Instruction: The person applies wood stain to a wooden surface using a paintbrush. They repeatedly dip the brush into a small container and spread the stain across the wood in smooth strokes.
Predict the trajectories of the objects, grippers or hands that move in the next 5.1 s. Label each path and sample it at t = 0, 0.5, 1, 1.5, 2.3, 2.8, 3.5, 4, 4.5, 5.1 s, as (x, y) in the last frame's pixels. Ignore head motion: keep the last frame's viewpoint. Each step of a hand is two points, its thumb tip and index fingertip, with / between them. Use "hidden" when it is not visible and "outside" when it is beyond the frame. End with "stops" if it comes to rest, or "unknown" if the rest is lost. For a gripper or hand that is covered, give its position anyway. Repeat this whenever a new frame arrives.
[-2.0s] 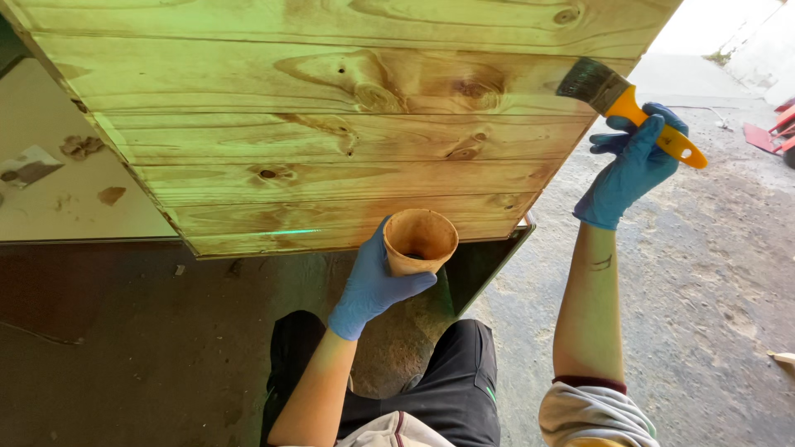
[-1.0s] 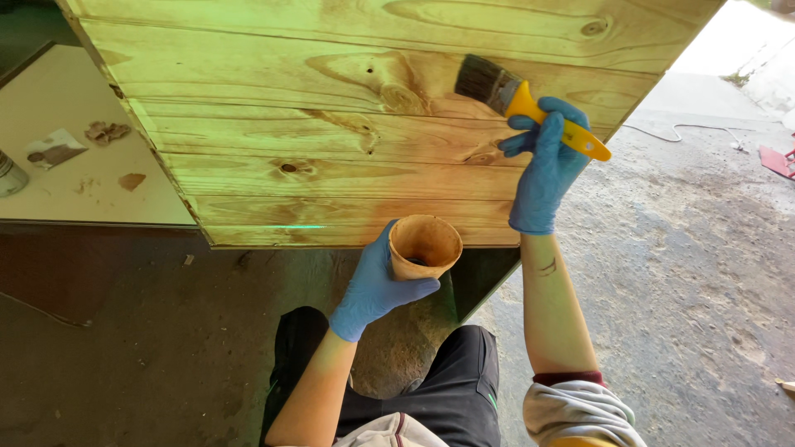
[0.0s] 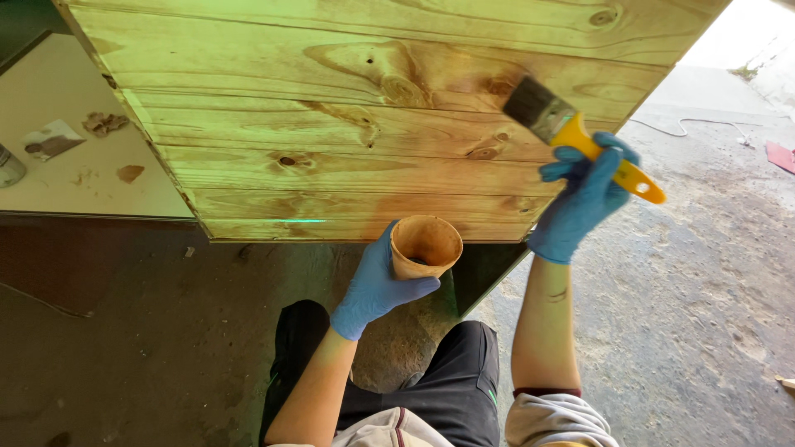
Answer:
yellow-handled paintbrush: (580, 138) (506, 126) (602, 141) (537, 147) (486, 133) (582, 145) (534, 148) (527, 253) (459, 294) (457, 292)
small cup of wood stain: (425, 248) (416, 247) (417, 247) (416, 248) (396, 245) (403, 246) (413, 248) (417, 271) (424, 300) (422, 294)
left hand: (440, 285)/(426, 226) (433, 285)/(422, 233) (431, 279)/(421, 228) (431, 280)/(419, 228) (416, 277)/(400, 225) (419, 276)/(409, 227) (430, 279)/(419, 232) (429, 298)/(422, 248) (435, 321)/(432, 273) (437, 319)/(429, 271)
right hand: (615, 147)/(603, 140) (534, 135)/(527, 127) (628, 152)/(625, 147) (547, 161)/(542, 154) (506, 145)/(500, 138) (593, 157)/(595, 152) (537, 163)/(537, 155) (556, 242)/(539, 246) (458, 286)/(455, 290) (457, 286)/(455, 288)

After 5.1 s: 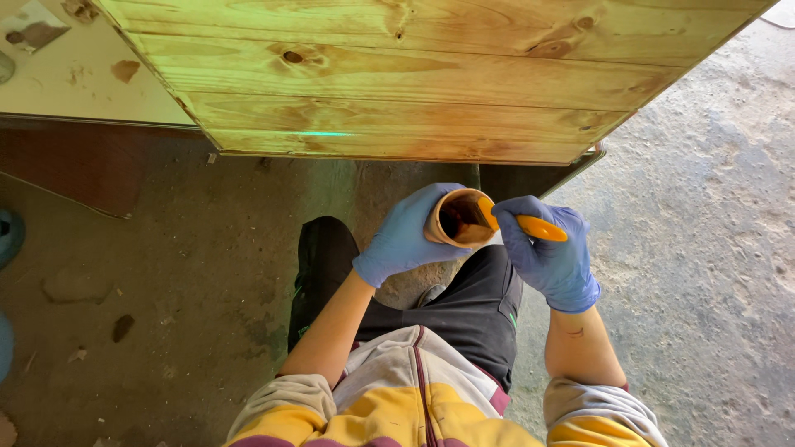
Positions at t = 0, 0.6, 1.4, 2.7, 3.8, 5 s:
yellow-handled paintbrush: (503, 220) (575, 196) outside outside outside outside
small cup of wood stain: (461, 219) (475, 184) (512, 159) (484, 164) (491, 174) (492, 182)
left hand: (475, 247)/(471, 193) (489, 218)/(476, 160) (523, 200)/(515, 131) (499, 180)/(491, 138) (505, 208)/(497, 151) (503, 215)/(498, 155)
right hand: (503, 213)/(500, 215) (590, 194)/(574, 192) outside outside outside outside

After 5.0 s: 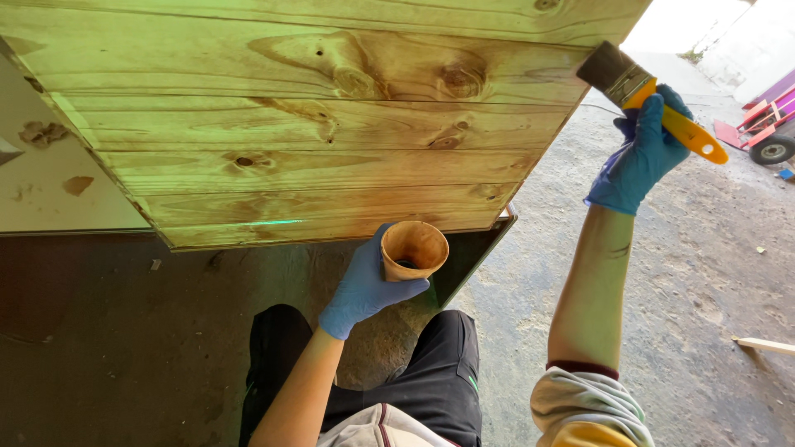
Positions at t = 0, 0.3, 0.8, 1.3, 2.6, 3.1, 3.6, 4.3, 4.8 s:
yellow-handled paintbrush: (648, 101) (604, 105) (533, 114) (608, 124) (608, 129) (616, 138) (590, 130) (600, 133) (607, 134)
small cup of wood stain: (414, 252) (414, 253) (406, 251) (410, 253) (405, 258) (403, 258) (402, 258) (401, 258) (390, 259)
left hand: (426, 279)/(416, 230) (426, 282)/(415, 235) (420, 283)/(408, 230) (423, 286)/(411, 232) (420, 284)/(407, 239) (418, 285)/(407, 239) (417, 285)/(405, 239) (415, 285)/(402, 239) (405, 285)/(391, 239)
right hand: (658, 98)/(665, 92) (610, 106)/(619, 101) (527, 111)/(544, 107) (608, 119)/(624, 120) (611, 127)/(623, 124) (619, 136)/(629, 135) (591, 128)/(600, 125) (598, 132)/(609, 131) (605, 132)/(618, 130)

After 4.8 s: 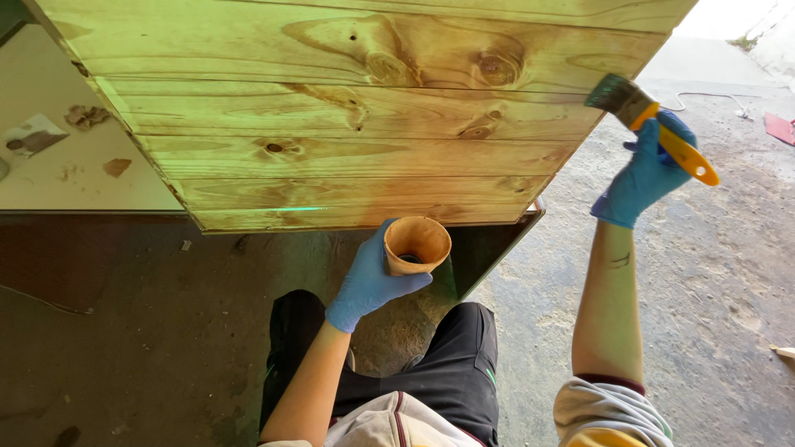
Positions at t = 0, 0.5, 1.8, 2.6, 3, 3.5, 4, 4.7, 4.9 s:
yellow-handled paintbrush: (652, 123) (659, 131) (601, 158) (545, 165) (506, 204) (403, 274) (348, 299) (326, 308) (322, 308)
small cup of wood stain: (416, 247) (418, 248) (412, 244) (411, 247) (367, 261) (323, 301) (304, 322) (299, 330) (293, 323)
left hand: (431, 274)/(418, 227) (432, 274)/(420, 229) (426, 283)/(414, 228) (422, 279)/(412, 228) (386, 289)/(368, 245) (342, 327)/(321, 277) (323, 338)/(302, 291) (323, 345)/(296, 299) (319, 341)/(289, 297)
right hand: (650, 121)/(665, 118) (653, 131)/(672, 130) (592, 159)/(606, 152) (532, 166)/(541, 158) (499, 202)/(511, 198) (391, 277)/(398, 264) (337, 297)/(338, 291) (312, 311)/(314, 305) (313, 311)/(310, 306)

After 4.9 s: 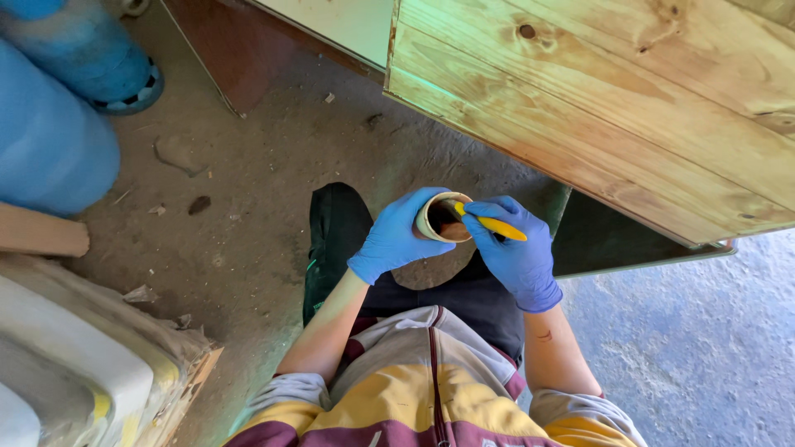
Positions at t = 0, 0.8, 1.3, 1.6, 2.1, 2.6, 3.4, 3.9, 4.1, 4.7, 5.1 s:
yellow-handled paintbrush: (478, 219) (558, 97) outside outside outside outside outside outside outside outside outside
small cup of wood stain: (445, 217) (424, 125) (410, 123) (404, 126) (397, 126) (390, 124) (388, 129) (413, 120) (412, 125) (394, 126) (395, 127)
left hand: (459, 246)/(453, 192) (444, 161)/(424, 101) (434, 160)/(412, 97) (423, 153)/(408, 97) (421, 159)/(399, 99) (419, 155)/(394, 99) (409, 155)/(392, 101) (432, 149)/(418, 96) (434, 158)/(416, 104) (419, 154)/(398, 102) (420, 160)/(399, 105)
right hand: (468, 216)/(469, 211) (593, 107)/(582, 96) outside outside outside outside outside (698, 23)/(707, 4) outside outside outside

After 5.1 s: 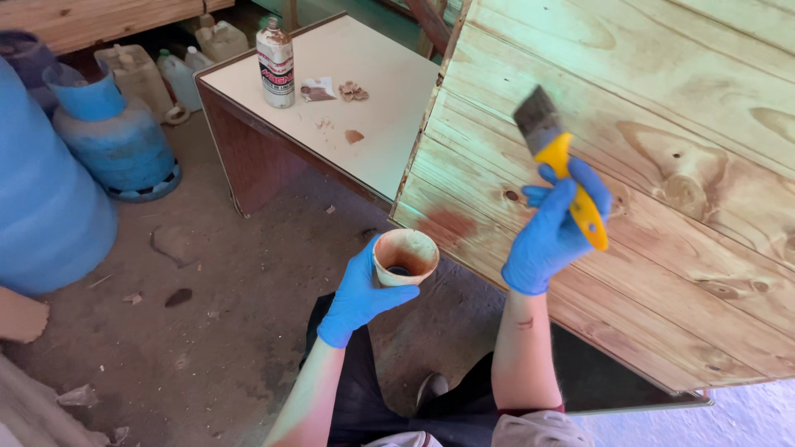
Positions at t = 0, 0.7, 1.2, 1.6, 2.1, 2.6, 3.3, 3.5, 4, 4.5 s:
yellow-handled paintbrush: (559, 163) (508, 136) (472, 107) (518, 134) (651, 226) (611, 188) (473, 96) (480, 104) (518, 124) (656, 217)
small cup of wood stain: (404, 258) (394, 256) (399, 257) (394, 257) (405, 259) (417, 259) (389, 255) (386, 256) (395, 259) (412, 262)
left hand: (423, 289)/(408, 241) (412, 281)/(397, 237) (416, 284)/(403, 241) (414, 284)/(399, 239) (421, 283)/(412, 239) (432, 288)/(422, 245) (408, 283)/(393, 240) (405, 285)/(391, 241) (414, 290)/(400, 240) (427, 287)/(417, 240)
right hand: (571, 177)/(575, 167) (513, 150)/(519, 138) (480, 120)/(480, 110) (523, 146)/(528, 135) (664, 243)/(667, 241) (614, 193)/(621, 188) (468, 107)/(468, 98) (484, 113)/(483, 104) (516, 136)/(522, 126) (659, 240)/(664, 232)

